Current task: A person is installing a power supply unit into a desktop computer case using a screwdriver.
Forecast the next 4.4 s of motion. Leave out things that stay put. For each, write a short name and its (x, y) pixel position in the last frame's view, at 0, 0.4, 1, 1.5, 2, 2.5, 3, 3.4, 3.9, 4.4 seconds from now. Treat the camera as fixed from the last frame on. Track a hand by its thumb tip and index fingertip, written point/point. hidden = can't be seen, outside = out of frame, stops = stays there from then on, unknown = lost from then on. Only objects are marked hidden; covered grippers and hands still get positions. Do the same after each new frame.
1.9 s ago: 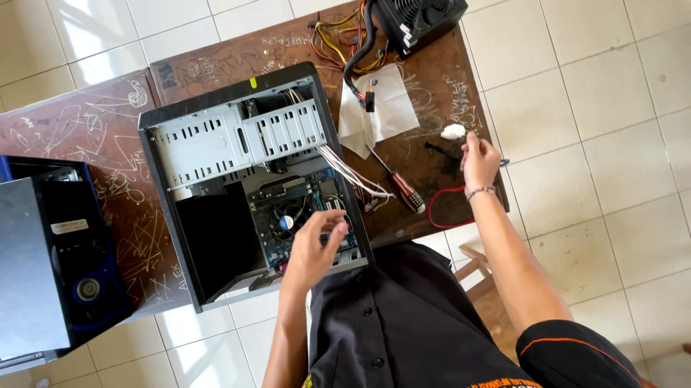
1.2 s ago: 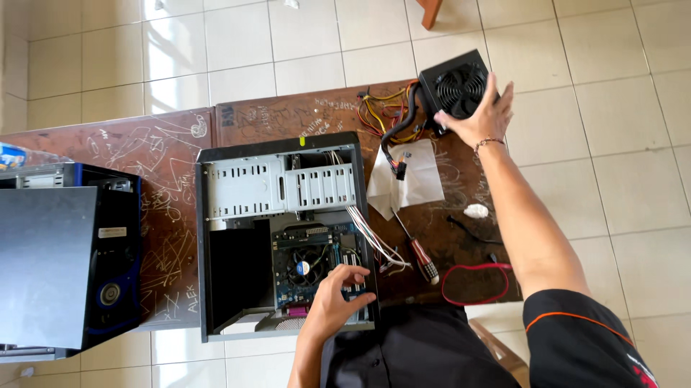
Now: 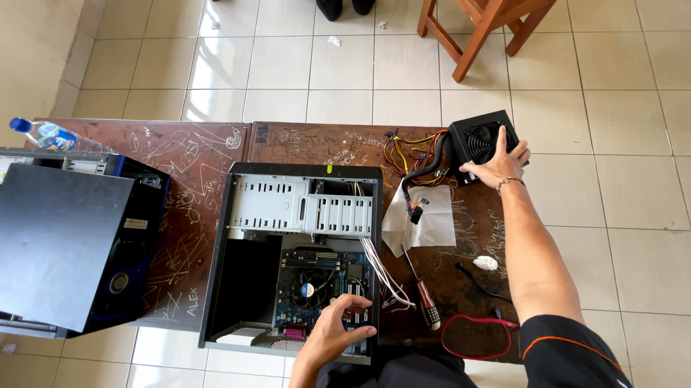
black power supply unit with cables: (483, 143) (486, 144) (481, 149) (479, 149) (473, 153) (472, 158) (487, 160) (492, 192) (491, 226) (492, 233)
left hand: (373, 329)/(369, 308) (375, 328)/(370, 307) (389, 265)/(387, 265) (468, 149)/(453, 149) (486, 141)/(451, 141) (470, 152)/(446, 142) (492, 154)/(462, 134) (495, 192)/(465, 162) (504, 235)/(480, 193) (476, 242)/(473, 207)
right hand: (460, 170)/(504, 127) (469, 166)/(507, 127) (462, 172)/(503, 131) (492, 148)/(527, 128) (512, 143)/(510, 145) (522, 154)/(512, 157) (537, 168)/(530, 166) (535, 208)/(532, 204) (519, 249)/(525, 243) (513, 253)/(524, 242)

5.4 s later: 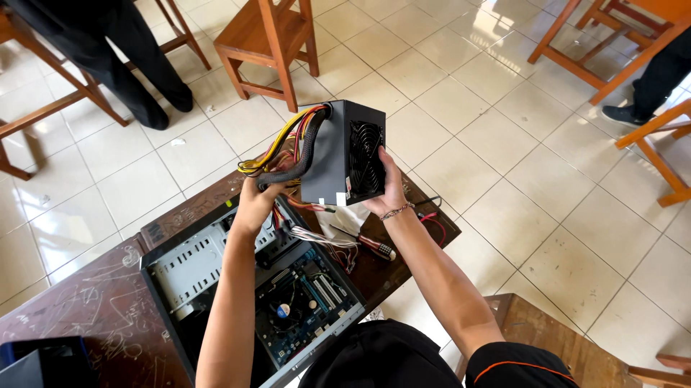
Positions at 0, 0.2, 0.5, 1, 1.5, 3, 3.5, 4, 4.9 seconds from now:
black power supply unit with cables: (345, 153) (322, 159) (294, 160) (265, 172) (250, 175) (202, 197) (189, 203) (199, 193) (194, 244)
left hand: (297, 180)/(288, 156) (284, 197)/(273, 167) (251, 198)/(251, 201) (182, 239)/(190, 238) (176, 247)/(175, 233) (166, 270)/(138, 240) (133, 228)/(131, 210) (146, 229)/(159, 218) (145, 259)/(174, 239)
right hand: (381, 147)/(359, 149) (357, 147)/(340, 149) (330, 156)/(306, 154) (301, 149)/(283, 159) (288, 151)/(268, 156) (242, 174)/(219, 179) (231, 188)/(216, 202) (232, 199)/(246, 154) (182, 345)/(189, 231)

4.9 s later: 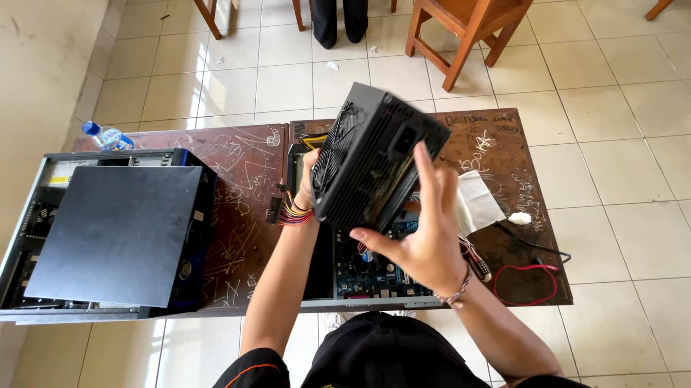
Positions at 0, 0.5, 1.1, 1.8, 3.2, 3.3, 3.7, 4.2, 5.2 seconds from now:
black power supply unit with cables: (378, 160) (374, 164) (361, 175) (373, 176) (381, 174) (381, 172) (398, 170) (451, 146) (408, 135)
left hand: (319, 148)/(344, 145) (313, 178)/(333, 166) (317, 190)/(331, 170) (324, 195)/(331, 169) (361, 223)/(376, 214) (361, 222)/(375, 212) (362, 213)/(342, 185) (382, 254)/(368, 178) (380, 179)/(405, 167)
right hand: (355, 234)/(422, 148) (352, 230)/(442, 150) (359, 224)/(419, 161) (376, 226)/(432, 145) (421, 154)/(432, 138) (424, 153)/(433, 137) (447, 156)/(444, 142) (460, 173)/(476, 152) (448, 162)/(413, 151)

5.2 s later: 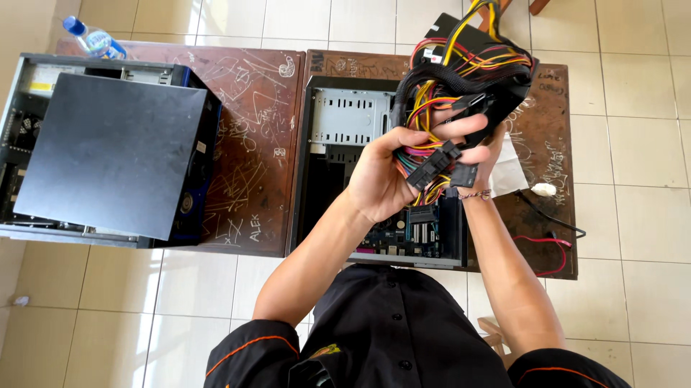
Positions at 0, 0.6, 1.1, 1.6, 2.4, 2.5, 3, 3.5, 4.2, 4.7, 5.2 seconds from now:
black power supply unit with cables: (470, 75) (476, 80) (474, 88) (467, 95) (441, 114) (437, 116) (428, 118) (436, 108) (428, 119) (427, 124) (401, 135)
left hand: (432, 127)/(465, 114) (436, 190)/(454, 166) (410, 184)/(418, 124) (438, 212)/(446, 153) (351, 149)/(370, 113) (344, 148)/(364, 113) (338, 147)/(357, 114) (350, 158)/(368, 125) (331, 154)/(321, 140) (329, 170)/(326, 97) (352, 149)/(343, 137)
right hand: (506, 115)/(465, 97) (460, 124)/(495, 114) (458, 131)/(489, 120) (454, 137)/(489, 126) (444, 151)/(471, 139) (442, 152)/(465, 142) (435, 151)/(454, 147) (441, 143)/(464, 132) (433, 164)/(506, 104) (445, 154)/(480, 101) (411, 172)/(464, 114)

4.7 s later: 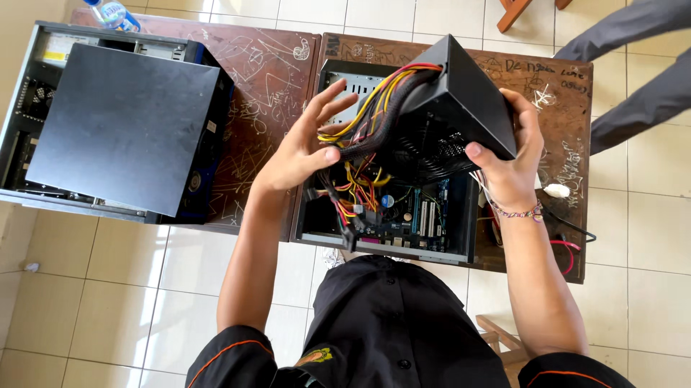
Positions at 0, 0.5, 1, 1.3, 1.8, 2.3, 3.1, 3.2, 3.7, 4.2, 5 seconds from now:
black power supply unit with cables: (445, 113) (417, 123) (401, 130) (402, 126) (389, 154) (402, 185) (412, 184) (411, 186) (411, 196) (393, 214) (349, 174)
left hand: (341, 155)/(342, 80) (365, 135)/(356, 123) (354, 121)/(348, 120) (356, 120)/(353, 119) (354, 140)/(353, 128) (348, 135)/(347, 113) (350, 135)/(349, 166) (345, 146)/(355, 177) (320, 129)/(395, 128) (351, 114)/(370, 106) (333, 92)/(336, 105)
right hand: (461, 146)/(501, 93) (425, 163)/(484, 105) (454, 147)/(456, 117) (465, 137)/(455, 116) (436, 156)/(410, 157) (458, 184)/(430, 180) (469, 191)/(442, 182) (468, 193)/(440, 184) (461, 193)/(429, 185) (457, 183)/(418, 171) (382, 186)/(383, 164)

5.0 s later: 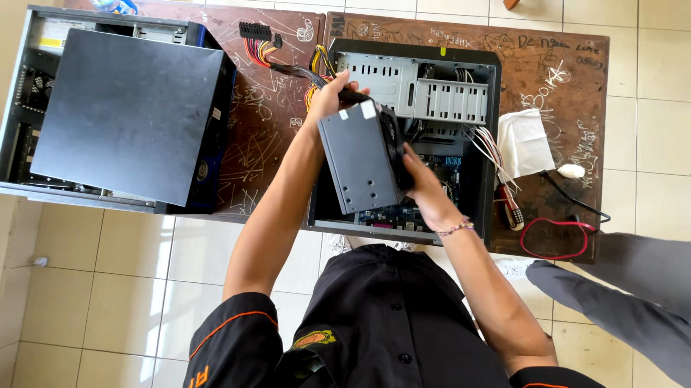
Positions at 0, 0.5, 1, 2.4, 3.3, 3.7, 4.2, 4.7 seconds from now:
black power supply unit with cables: (365, 156) (369, 166) (382, 167) (367, 153) (361, 160) (355, 171) (355, 179) (350, 179)
left hand: (346, 71)/(349, 85) (353, 68)/(353, 81) (383, 64)/(387, 77) (345, 57)/(356, 71) (364, 127)/(353, 112) (357, 141)/(355, 130) (358, 151)/(355, 143) (352, 149)/(347, 142)
right hand: (401, 168)/(400, 146) (381, 178)/(384, 139) (415, 194)/(396, 163) (388, 166)/(368, 174) (375, 160)/(359, 169) (356, 170)/(360, 161) (353, 176)/(368, 160) (351, 174)/(368, 160)

